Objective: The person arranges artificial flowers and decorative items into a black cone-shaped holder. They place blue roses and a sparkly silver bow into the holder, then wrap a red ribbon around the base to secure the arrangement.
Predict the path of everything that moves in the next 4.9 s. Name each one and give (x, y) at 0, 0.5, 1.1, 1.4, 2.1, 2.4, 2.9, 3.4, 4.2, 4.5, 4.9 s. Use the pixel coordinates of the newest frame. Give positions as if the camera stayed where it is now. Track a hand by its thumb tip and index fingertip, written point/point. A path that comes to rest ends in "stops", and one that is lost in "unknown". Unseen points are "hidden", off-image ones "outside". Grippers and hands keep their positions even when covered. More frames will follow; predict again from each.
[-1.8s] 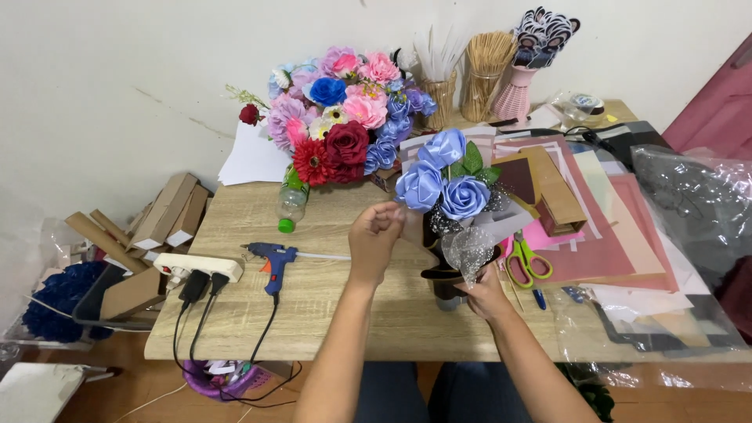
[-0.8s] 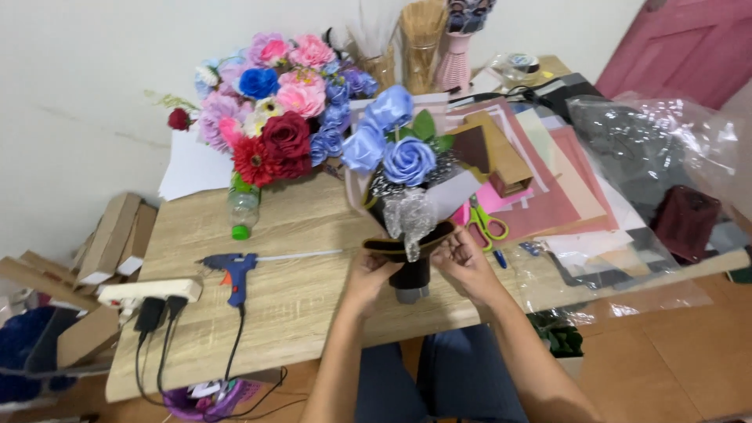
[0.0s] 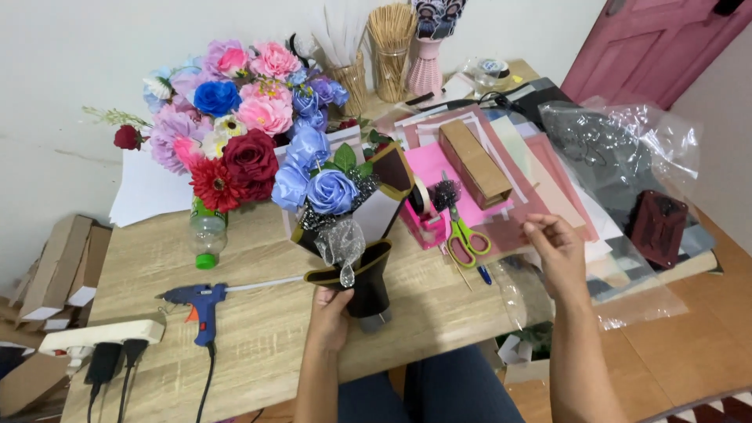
blue rose bouquet in black cone wrap: (343, 226) (332, 224) (313, 234) (311, 233) (333, 221) (339, 223) (325, 242) (339, 222) (307, 255) (308, 275) (395, 277)
red ribbon: hidden hidden hidden hidden hidden hidden (364, 113) (408, 274) (380, 293) (410, 258) (436, 233)
left hand: (353, 290)/(342, 276) (343, 286)/(340, 269) (334, 292)/(333, 269) (329, 290)/(323, 266) (342, 285)/(335, 264) (342, 285)/(333, 261) (343, 299)/(335, 275) (365, 284)/(356, 267) (326, 296)/(313, 279) (331, 309)/(320, 290) (417, 307)/(408, 292)
right hand: (528, 228)/(527, 219) (482, 238)/(479, 234) (637, 245)/(644, 246) (562, 228)/(568, 226) (334, 141)/(332, 137) (348, 132)/(347, 130) (379, 86)/(384, 92) (421, 298)/(426, 292) (385, 250)/(382, 241) (412, 215)/(411, 210) (424, 217)/(426, 213)

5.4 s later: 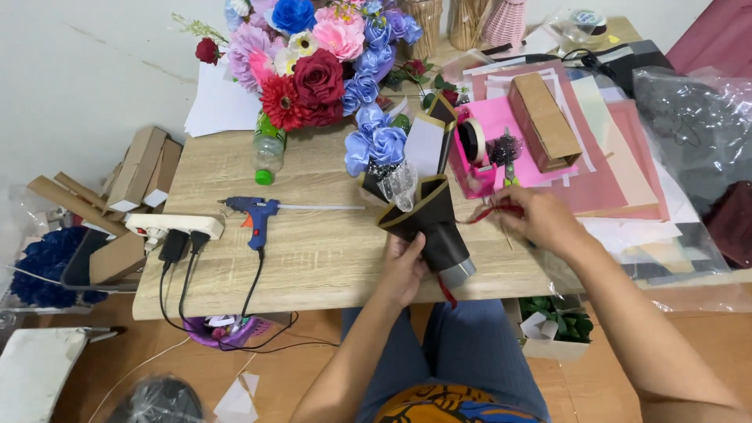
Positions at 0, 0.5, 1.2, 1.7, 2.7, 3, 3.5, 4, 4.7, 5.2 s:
blue rose bouquet in black cone wrap: (411, 194) (358, 191) (413, 198) (418, 198) (402, 199) (402, 199) (401, 199) (399, 197) (397, 198) (383, 195)
red ribbon: (482, 214) (444, 228) (458, 214) (452, 223) (439, 216) (436, 227) (365, 207) (386, 215) (399, 210) (396, 209)
left hand: (424, 232)/(412, 214) (374, 238)/(372, 223) (414, 233)/(402, 222) (417, 229)/(408, 224) (336, 218)/(358, 219) (378, 221)/(382, 200) (395, 204)/(397, 226) (385, 195)/(401, 202) (394, 217)/(398, 215) (370, 202)/(378, 204)
right hand: (502, 224)/(492, 202) (401, 258)/(401, 251) (479, 231)/(478, 209) (490, 244)/(486, 224) (497, 223)/(481, 194) (463, 216)/(457, 206) (381, 223)/(369, 183) (396, 219)/(392, 206) (408, 209)/(404, 214) (436, 211)/(439, 213)

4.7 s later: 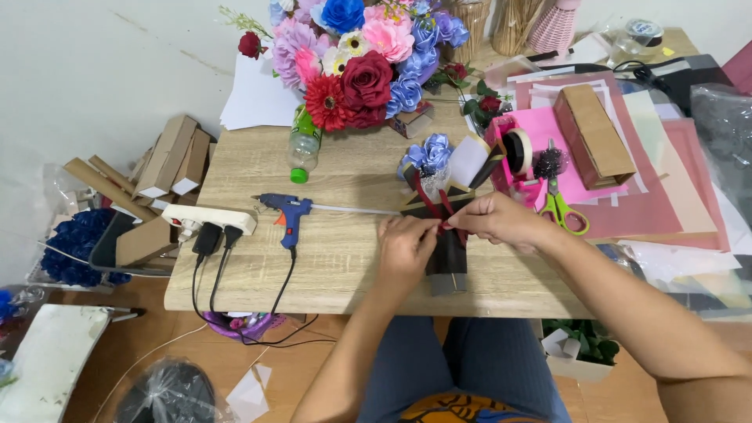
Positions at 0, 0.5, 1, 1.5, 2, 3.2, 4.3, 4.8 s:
blue rose bouquet in black cone wrap: (442, 208) (427, 205) (427, 204) (429, 195) (428, 185) (430, 186) (446, 239) (443, 235)
red ribbon: (442, 221) (439, 219) (423, 232) (426, 228) (430, 208) (429, 235) (449, 286) (449, 270)
left hand: (437, 227)/(439, 225) (413, 211)/(420, 213) (400, 231)/(403, 231) (395, 226)/(403, 227) (392, 200)/(399, 196) (423, 239)/(411, 226) (432, 286)/(424, 284) (426, 268)/(419, 267)
right hand: (452, 221)/(447, 225) (481, 224)/(482, 226) (443, 250)/(450, 244) (458, 233)/(458, 228) (459, 212)/(460, 205) (450, 250)/(448, 232) (478, 288)/(477, 277) (477, 271)/(475, 261)

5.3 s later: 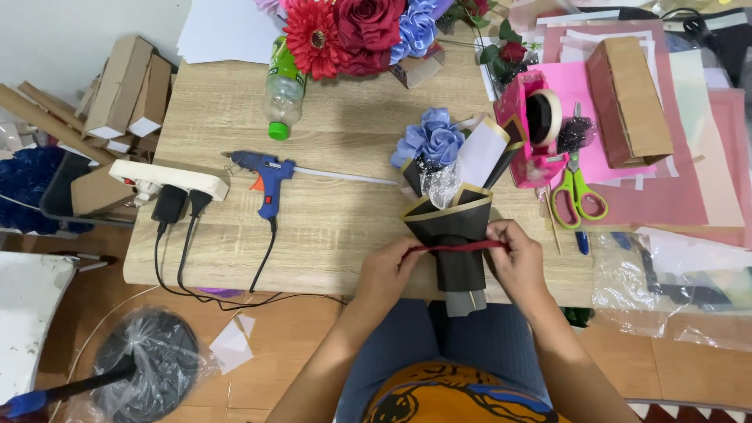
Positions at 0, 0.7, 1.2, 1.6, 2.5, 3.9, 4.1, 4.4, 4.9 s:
blue rose bouquet in black cone wrap: (451, 209) (456, 202) (462, 198) (464, 199) (462, 187) (464, 176) (465, 169) stops
red ribbon: (456, 247) (461, 241) (468, 239) (469, 239) (462, 221) (465, 204) (463, 200) (462, 196) (462, 192)
left hand: (422, 248)/(426, 245) (433, 264)/(429, 255) (444, 245)/(445, 243) (452, 244)/(450, 242) (415, 219)/(423, 207) (401, 194)/(403, 198) (396, 193)/(400, 198) (391, 190)/(393, 196) (384, 190)/(387, 193)
right hand: (489, 235)/(488, 232) (492, 253)/(496, 231) (486, 246)/(484, 239) (476, 247)/(479, 244) (491, 222)/(493, 213) (513, 199)/(510, 194) (520, 200)/(520, 196) (524, 195)/(522, 190) (528, 199)/(523, 197)

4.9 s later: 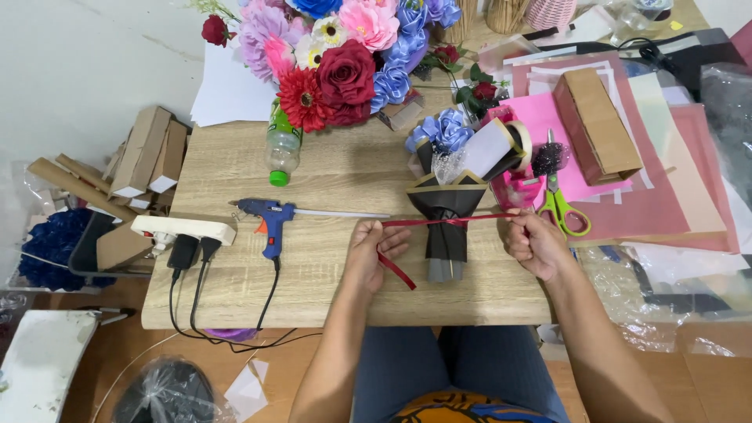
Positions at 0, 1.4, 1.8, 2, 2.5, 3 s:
blue rose bouquet in black cone wrap: (449, 194) (459, 205) (466, 213) stops
red ribbon: (449, 220) (463, 237) (467, 241) (469, 245) (447, 242) (460, 231)
left hand: (376, 223)/(379, 226) (435, 223)/(445, 205) (433, 227)/(452, 215) (443, 243)/(465, 238) (479, 251)/(466, 256) (478, 252)/(467, 259)
right hand: (514, 221)/(509, 219) (516, 215)/(513, 189) (523, 219)/(516, 208) (519, 229)/(507, 223) (463, 240)/(437, 236) (468, 263)/(471, 233)

